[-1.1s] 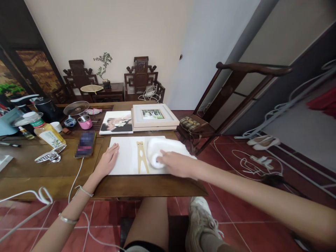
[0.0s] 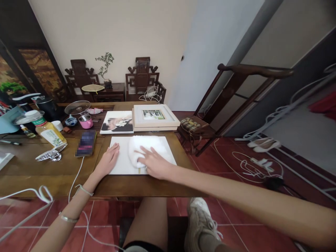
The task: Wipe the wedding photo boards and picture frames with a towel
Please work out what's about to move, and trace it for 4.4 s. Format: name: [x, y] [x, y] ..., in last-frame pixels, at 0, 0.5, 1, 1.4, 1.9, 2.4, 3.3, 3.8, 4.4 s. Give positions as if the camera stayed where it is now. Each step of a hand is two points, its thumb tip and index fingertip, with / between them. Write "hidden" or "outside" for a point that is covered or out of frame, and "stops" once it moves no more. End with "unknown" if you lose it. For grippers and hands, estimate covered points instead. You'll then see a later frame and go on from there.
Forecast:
white towel: [145, 148] [140, 161] [140, 140] [137, 165] [134, 142] [136, 152] [155, 137] [165, 151] [164, 153]
right hand: [150, 166]/[138, 164] [138, 189]/[125, 180] [139, 155]/[128, 151] [131, 191]/[121, 184] [136, 158]/[125, 154] [138, 168]/[131, 170] [154, 146]/[147, 145] [170, 166]/[160, 167] [173, 168]/[163, 173]

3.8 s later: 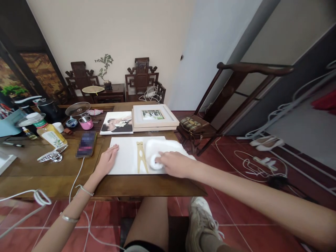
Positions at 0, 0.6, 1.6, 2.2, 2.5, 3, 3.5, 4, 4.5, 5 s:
white towel: [164, 150] [162, 152] [137, 148] [142, 154] [173, 146] [169, 144] [150, 146] [161, 131] [159, 173] [164, 162]
black wedding photo board with white back: [141, 155] [141, 155] [141, 155] [141, 155] [141, 155] [140, 150] [131, 153] [142, 123] [139, 173] [118, 178]
left hand: [117, 150]/[121, 148] [117, 150]/[121, 148] [117, 150]/[122, 149] [111, 149]/[113, 147] [111, 147]/[112, 145] [100, 139]/[105, 139] [80, 144]/[88, 128] [112, 176]/[117, 167] [111, 221]/[114, 192] [92, 216]/[98, 197]
right hand: [169, 165]/[159, 166] [172, 167]/[162, 173] [137, 166]/[127, 163] [151, 172]/[139, 174] [179, 162]/[166, 159] [177, 161]/[164, 159] [149, 177]/[140, 165] [157, 140]/[164, 142] [155, 152]/[150, 145] [167, 152]/[167, 150]

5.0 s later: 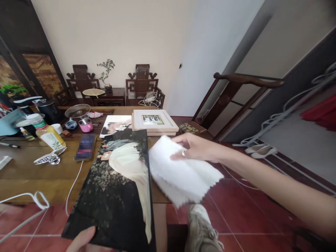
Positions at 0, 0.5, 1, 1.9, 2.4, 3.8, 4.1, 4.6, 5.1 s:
white towel: [181, 172] [168, 165] [167, 160] stops
black wedding photo board with white back: [118, 183] [110, 181] [110, 174] [106, 150] [112, 136] [118, 135] [119, 134] [114, 134] hidden
white wedding photo board with couple close-up: [116, 125] [116, 125] [116, 125] [117, 116] [114, 120] [118, 122] stops
left hand: [90, 225]/[97, 203] [94, 226]/[89, 219] [100, 204]/[96, 202] [99, 160]/[100, 154] [110, 143]/[104, 146] [114, 131]/[115, 132] [116, 132]/[115, 133] [132, 127]/[129, 127] [142, 124]/[138, 122]
right hand: [171, 158]/[170, 155] [156, 154]/[156, 157] [115, 136]/[114, 131] [118, 118]/[113, 116] [112, 122]/[110, 120] [114, 132]/[112, 128] [114, 132]/[111, 128] [165, 116]/[166, 114] [169, 122]/[173, 121]

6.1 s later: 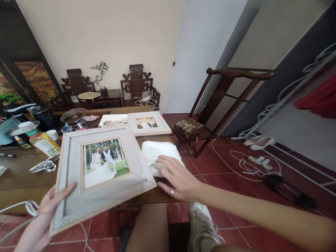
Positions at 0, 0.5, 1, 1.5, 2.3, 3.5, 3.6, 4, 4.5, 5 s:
white towel: [160, 154] [160, 149] [158, 140] [156, 127] [153, 145] [152, 142] [155, 153] [158, 168] [153, 141] [157, 171]
pale wooden frame with garden wedding photo: [104, 162] [110, 178] [133, 173] [134, 168] [134, 169] [135, 163] stops
left hand: [75, 184]/[75, 178] [83, 198]/[81, 193] [112, 183]/[111, 178] [115, 176]/[111, 173] [108, 177]/[120, 166] [110, 172]/[119, 158] [110, 172]/[119, 159] [113, 167]/[120, 159] [116, 164]/[121, 156] [118, 165]/[121, 156]
right hand: [159, 183]/[158, 178] [163, 152]/[152, 149] [161, 144]/[145, 145] [168, 133]/[154, 132] [158, 154]/[143, 151] [156, 155]/[141, 152] [159, 168]/[142, 164] [165, 187]/[146, 184] [157, 153]/[142, 150] [163, 190]/[141, 183]

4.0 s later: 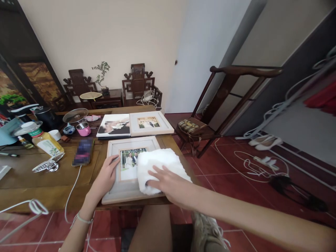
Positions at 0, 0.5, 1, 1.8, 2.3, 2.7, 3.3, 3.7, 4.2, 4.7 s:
white towel: [160, 168] [155, 141] [159, 171] [154, 182] [153, 134] [157, 183] [154, 141] [151, 187] [150, 144] [148, 173]
right hand: [167, 187]/[148, 184] [159, 153]/[144, 150] [166, 191]/[143, 184] [168, 207]/[139, 197] [160, 147]/[140, 144] [174, 212]/[138, 200] [161, 157]/[141, 150] [167, 220]/[131, 203] [157, 161]/[136, 155] [157, 196]/[130, 187]

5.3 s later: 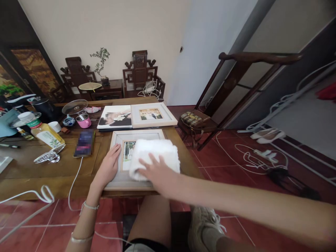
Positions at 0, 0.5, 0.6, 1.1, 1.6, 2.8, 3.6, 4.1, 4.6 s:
white towel: [154, 157] [146, 140] [146, 135] [141, 181] [146, 132] [143, 158] [135, 143] [157, 161] [164, 132]
left hand: [118, 156]/[124, 147] [118, 157]/[124, 147] [118, 157]/[124, 147] [118, 157]/[124, 147] [117, 158]/[124, 147] [117, 157]/[123, 147] [119, 153]/[118, 140] [121, 155]/[122, 145] [119, 156]/[125, 148]
right hand: [160, 183]/[135, 170] [153, 156]/[134, 153] [153, 150]/[134, 146] [149, 213]/[122, 200] [151, 148]/[133, 144] [144, 182]/[128, 175] [133, 159]/[121, 157] [163, 183]/[144, 183] [169, 144]/[153, 145]

